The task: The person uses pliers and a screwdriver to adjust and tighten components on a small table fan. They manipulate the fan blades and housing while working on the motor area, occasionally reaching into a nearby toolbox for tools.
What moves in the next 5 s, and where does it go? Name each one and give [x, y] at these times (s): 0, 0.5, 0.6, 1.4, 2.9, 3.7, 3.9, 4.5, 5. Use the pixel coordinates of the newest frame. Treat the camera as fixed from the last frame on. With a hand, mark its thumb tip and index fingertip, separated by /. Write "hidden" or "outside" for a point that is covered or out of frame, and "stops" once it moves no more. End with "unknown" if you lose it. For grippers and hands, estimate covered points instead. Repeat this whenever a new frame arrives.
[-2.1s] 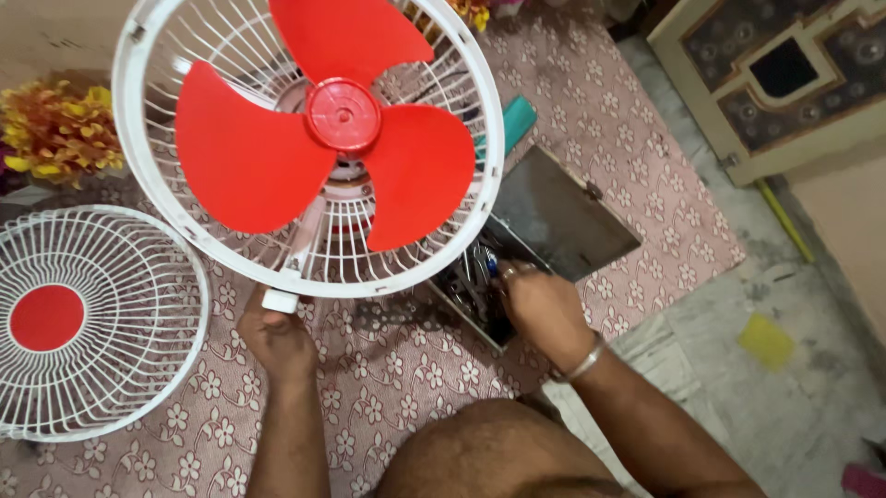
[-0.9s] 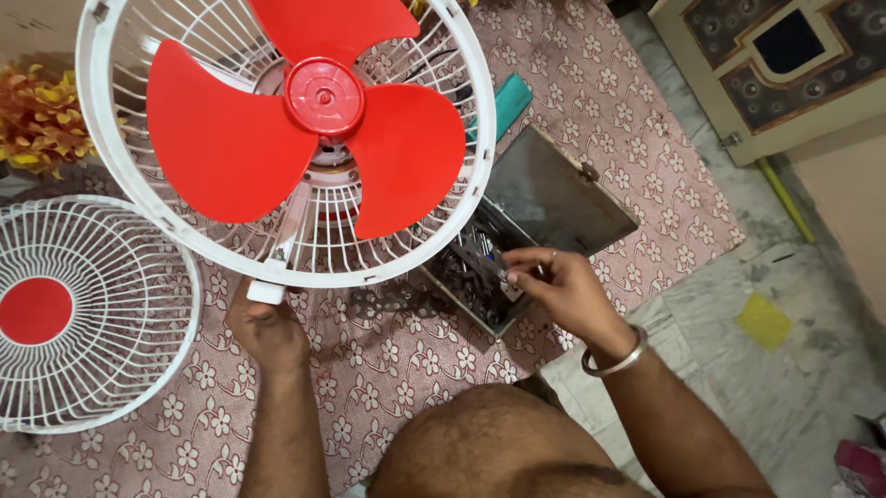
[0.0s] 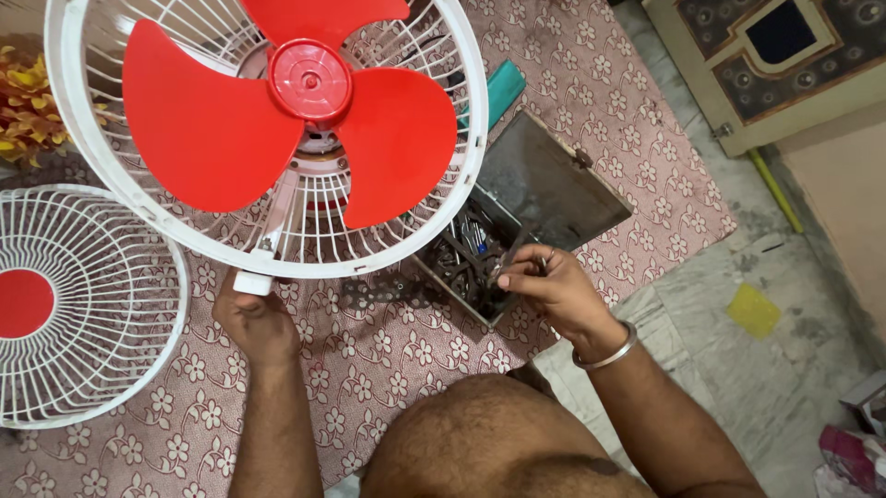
white table fan with red blades: [307, 104] [314, 106] [315, 106] [308, 111] [312, 99] [314, 98] [313, 104] [334, 133] [291, 209]
flat metal multi-spanner: [509, 260] [508, 266] [508, 266] hidden [479, 260] [495, 215] hidden hidden hidden
left hand: [237, 302]/[271, 285] [244, 304]/[275, 289] [244, 305]/[275, 283] [241, 313]/[268, 269] [243, 300]/[279, 266] [251, 300]/[276, 243] [251, 297]/[286, 257] [278, 292]/[295, 264] [284, 328]/[267, 296]
right hand: [505, 279]/[507, 264] [512, 266]/[510, 268] [511, 268]/[508, 268] [457, 266]/[452, 259] [511, 238]/[511, 237] [502, 231]/[499, 207] [499, 252]/[504, 237] [486, 303]/[505, 310] [558, 227]/[563, 228]

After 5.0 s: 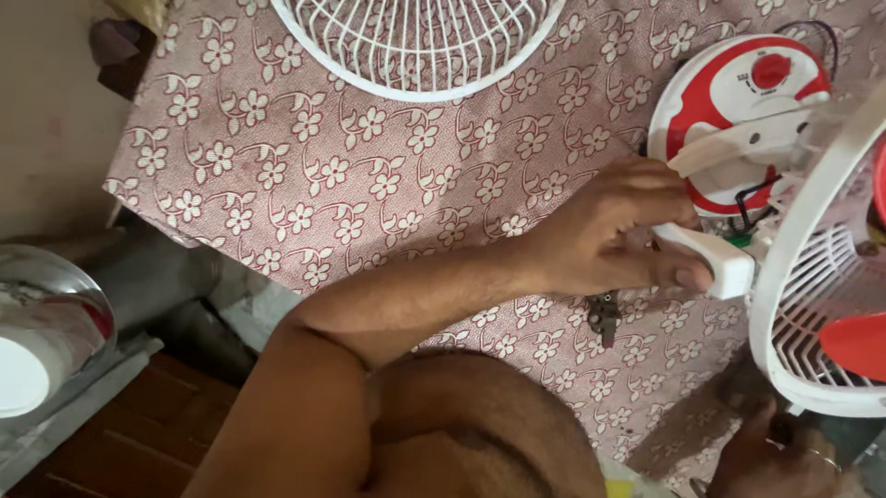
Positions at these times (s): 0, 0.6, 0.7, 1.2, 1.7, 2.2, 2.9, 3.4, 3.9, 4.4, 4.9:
white table fan with red blades: [824, 221] outside outside outside outside outside stops
red-handled pliers: hidden hidden hidden outside outside outside [595, 494] [599, 384] [666, 491] [619, 404] [588, 349]
left hand: [700, 291]/[700, 238] [694, 271]/[693, 244] [695, 266]/[689, 241] [717, 277]/[709, 236] [715, 279]/[712, 249] [680, 320]/[702, 180] [536, 404]/[546, 393] [498, 378]/[561, 396] [599, 409]/[626, 389] [603, 339]/[600, 321] [577, 309]/[602, 302]
right hand: [764, 432]/[765, 437] [802, 454]/[813, 432] [799, 463]/[813, 438] [652, 409]/[672, 385] [716, 471]/[734, 485] outside [628, 488]/[606, 466] [692, 436]/[727, 459] [679, 457]/[714, 460] [672, 471]/[693, 451] [649, 349]/[637, 310]

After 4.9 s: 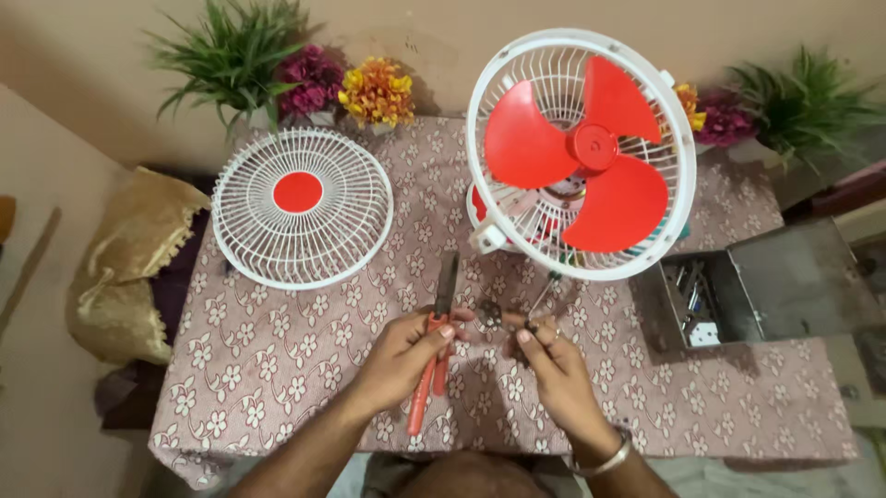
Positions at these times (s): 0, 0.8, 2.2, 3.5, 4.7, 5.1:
red-handled pliers: [438, 332] [425, 376] [407, 332] [387, 335] stops
small dark wrench: [526, 329] [499, 297] [483, 263] [489, 258] stops
left hand: [449, 331]/[468, 323] [429, 366]/[448, 346] [415, 340]/[398, 341] [481, 261]/[471, 239] [495, 257]/[481, 221] [485, 246]/[489, 222]
right hand: [525, 337]/[507, 322] [500, 310]/[487, 300] [471, 277]/[467, 272] [482, 269]/[484, 264] [495, 278]/[498, 271] [491, 278]/[493, 272]

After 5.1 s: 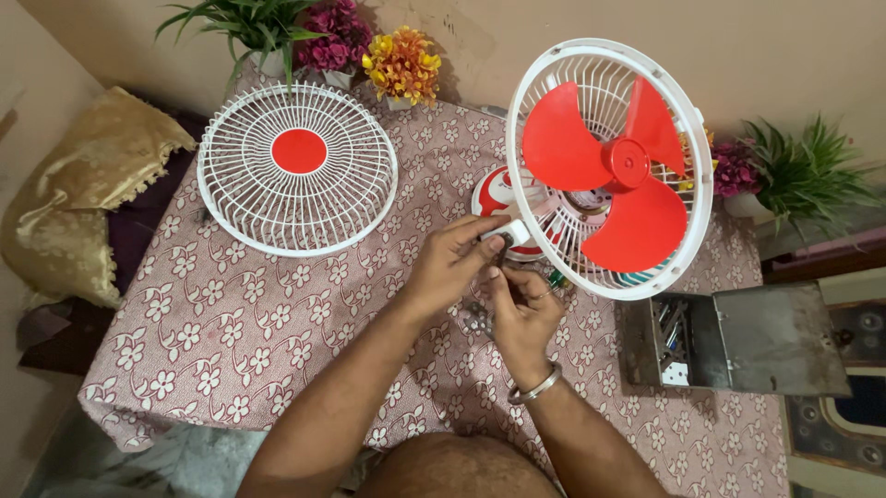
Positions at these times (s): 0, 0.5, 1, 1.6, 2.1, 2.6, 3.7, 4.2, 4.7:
red-handled pliers: [387, 320] [387, 320] [387, 320] [387, 320] [387, 320] [442, 331] [658, 377] [705, 248] [646, 181]
left hand: [501, 242]/[508, 218] [498, 250]/[507, 232] [502, 239]/[510, 238] [505, 252]/[508, 246] [510, 250]/[508, 247] [502, 248]/[502, 248] [499, 253]/[505, 251] [497, 251]/[502, 253] [495, 259]/[505, 250]
right hand: [496, 275]/[499, 269] [503, 279]/[506, 277] [502, 272]/[506, 268] [504, 272]/[506, 278] [439, 336]/[440, 324] [436, 373]/[440, 349] [661, 439]/[601, 389] [685, 284]/[678, 246] [642, 224]/[648, 195]

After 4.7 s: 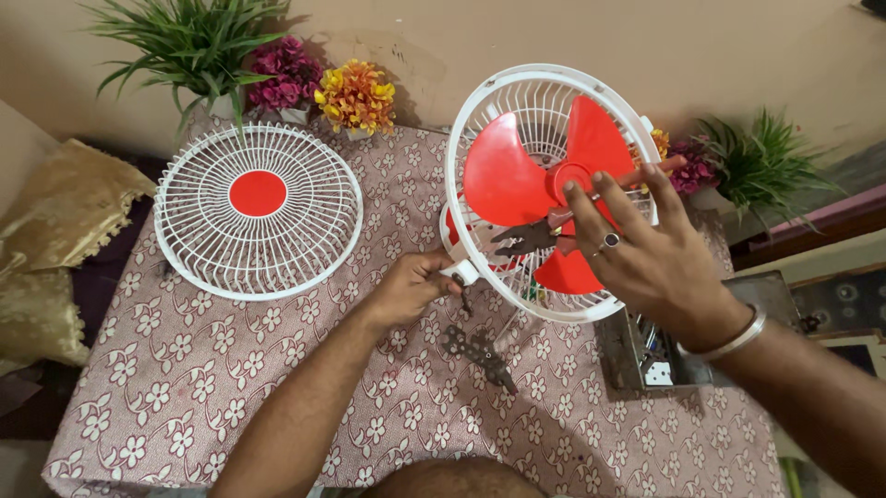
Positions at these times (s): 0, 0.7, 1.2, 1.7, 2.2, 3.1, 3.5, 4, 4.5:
red-handled pliers: [565, 221] [549, 228] [522, 232] [515, 234] [521, 237] [506, 176] [499, 148] [525, 151] [522, 239]
left hand: [458, 286]/[467, 276] [462, 290]/[468, 286] [462, 291]/[467, 288] [468, 289]/[467, 290] [458, 280]/[465, 275] [468, 295]/[472, 291] stops
right hand: [585, 248]/[587, 219] [588, 244]/[546, 205] [579, 204]/[576, 171] [549, 188]/[550, 151] [592, 200]/[573, 188] [560, 201]/[529, 175] [539, 192]/[524, 167] [543, 206]/[532, 164] [560, 199]/[548, 158]

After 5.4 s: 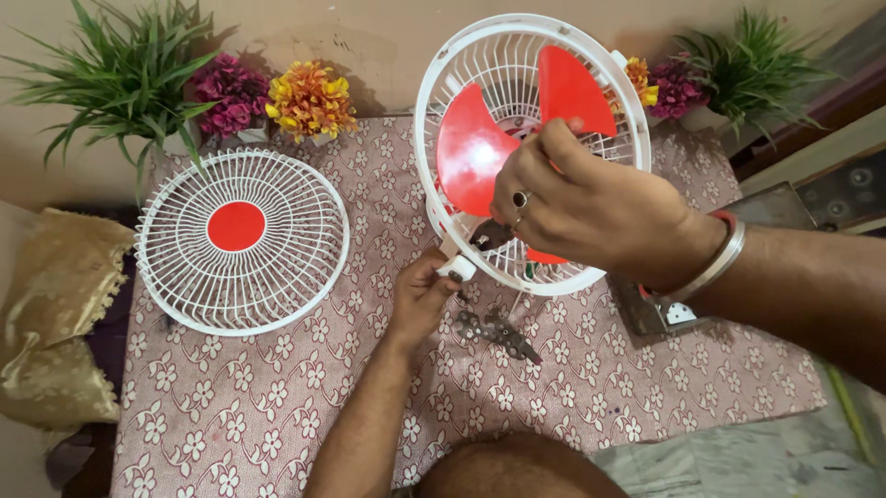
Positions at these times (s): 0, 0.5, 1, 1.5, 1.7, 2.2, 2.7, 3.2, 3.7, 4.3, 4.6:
red-handled pliers: [496, 230] [487, 231] [488, 231] [489, 232] [491, 231] [514, 225] [483, 223] [589, 248] [596, 356] [465, 339] [396, 365]
small dark wrench: [460, 289] [457, 286] [456, 280] [453, 277] [451, 276] [447, 274] [459, 275] [472, 276] [464, 281] [456, 286] [456, 286]
left hand: [459, 277]/[458, 277] [447, 284]/[449, 264] [439, 270]/[460, 260] [426, 248]/[443, 267] [426, 250]/[436, 251] [424, 247]/[446, 248] [415, 249]/[440, 252] [412, 249]/[441, 252] [473, 296]/[479, 267] [462, 346]/[468, 347] [407, 366]/[418, 344]
right hand: [539, 186]/[534, 159] [533, 192]/[522, 155] [529, 192]/[522, 160] [530, 186]/[522, 159] [539, 189]/[529, 160] [555, 204]/[559, 172] [545, 180]/[522, 153] [624, 233]/[624, 189] [587, 378]/[582, 358] [471, 370]/[469, 359] [461, 307]/[452, 293]

